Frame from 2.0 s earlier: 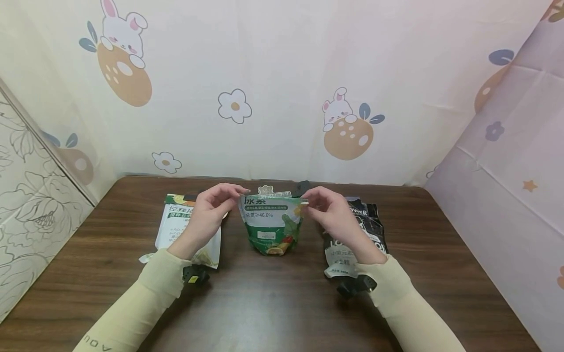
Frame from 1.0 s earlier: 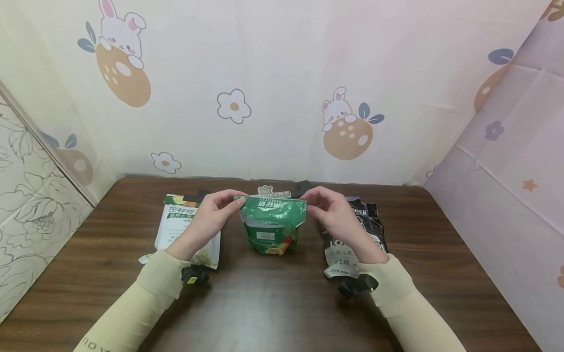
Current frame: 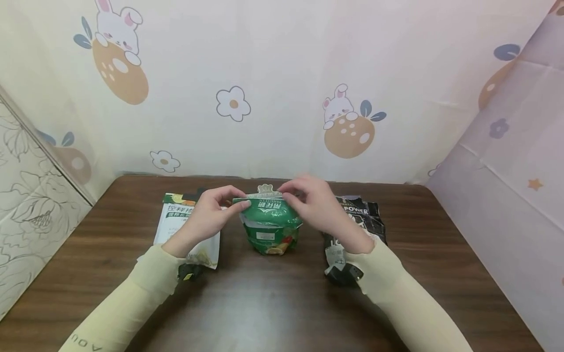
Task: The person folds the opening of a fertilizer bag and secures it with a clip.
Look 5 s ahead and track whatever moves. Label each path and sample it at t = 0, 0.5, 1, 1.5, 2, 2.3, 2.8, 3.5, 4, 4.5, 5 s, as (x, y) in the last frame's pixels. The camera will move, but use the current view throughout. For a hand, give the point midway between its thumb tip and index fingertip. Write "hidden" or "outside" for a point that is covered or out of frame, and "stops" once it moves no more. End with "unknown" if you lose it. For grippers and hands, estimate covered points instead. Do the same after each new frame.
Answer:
right hand: (289, 195) (259, 207) (274, 212) (296, 214) (302, 216) (304, 214) (304, 189) (286, 182) (277, 189) (280, 193) (280, 196)

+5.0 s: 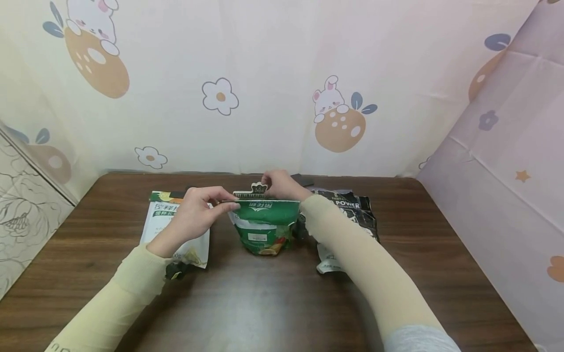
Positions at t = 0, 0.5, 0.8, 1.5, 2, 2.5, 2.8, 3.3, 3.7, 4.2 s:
wide clip with crown-shaped handle: (259, 193) (260, 193) (261, 189) (264, 182) (261, 179) (260, 183) (258, 191) (257, 198) stops
right hand: (271, 192) (268, 189) (268, 184) (273, 181) (272, 173) (274, 175) (270, 183) (268, 191) stops

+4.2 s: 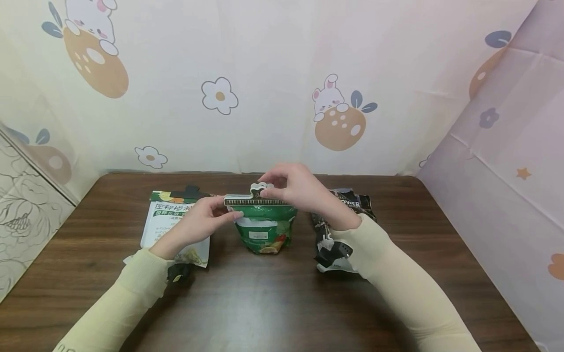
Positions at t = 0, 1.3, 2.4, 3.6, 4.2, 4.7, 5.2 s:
left hand: (249, 211) (244, 223) (245, 223) stops
right hand: (268, 190) (303, 216) (294, 221) (292, 219) (294, 215) (295, 216) (293, 220)

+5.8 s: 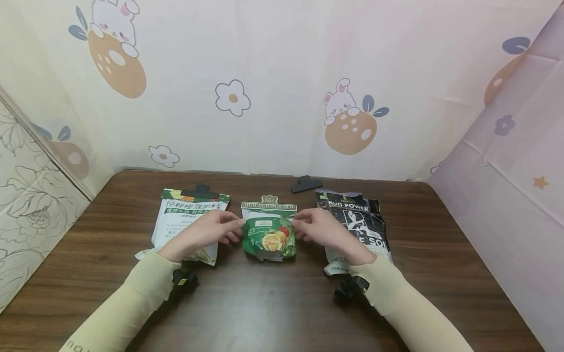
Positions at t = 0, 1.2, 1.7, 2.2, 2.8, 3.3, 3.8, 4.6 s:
wide clip with crown-shaped handle: (269, 204) (288, 208) stops
left hand: (252, 224) (277, 210) (307, 199) (332, 192) (343, 188) (337, 191) (338, 190) (335, 185)
right hand: (301, 222) (338, 208) (372, 204) (388, 202) (394, 201) (391, 213) (393, 221) (395, 214)

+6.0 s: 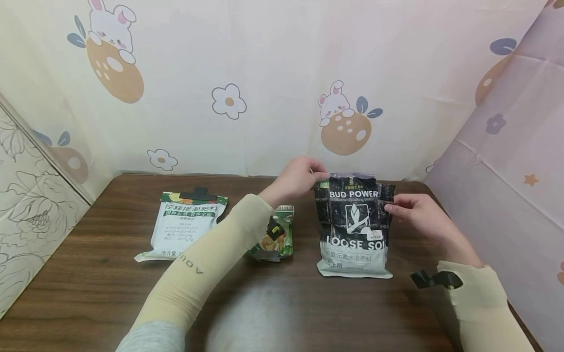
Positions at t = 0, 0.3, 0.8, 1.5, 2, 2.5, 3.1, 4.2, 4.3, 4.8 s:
black and white Bud Power bag: (354, 226) (354, 222) (352, 215) (352, 209) (351, 211) stops
left hand: (337, 177) (339, 174) (341, 169) (343, 165) (344, 171) (356, 170) (373, 173) (372, 180) stops
right hand: (398, 210) (399, 208) (398, 202) (402, 200) (400, 203) (403, 203) (405, 202) (390, 199) (389, 200) (383, 201)

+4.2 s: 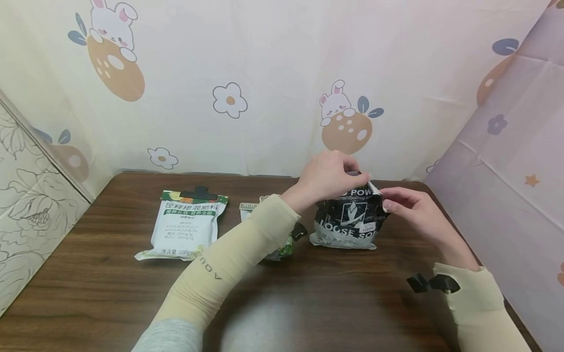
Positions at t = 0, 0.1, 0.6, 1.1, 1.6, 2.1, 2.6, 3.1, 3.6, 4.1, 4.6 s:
left hand: (373, 180) (369, 180) (372, 179) (371, 180) (367, 183) (363, 184) (363, 186) (362, 186) (361, 187) (363, 196) (361, 195)
right hand: (390, 199) (390, 200) (384, 201) (381, 190) (373, 185) (374, 190) (380, 198) (383, 203) stops

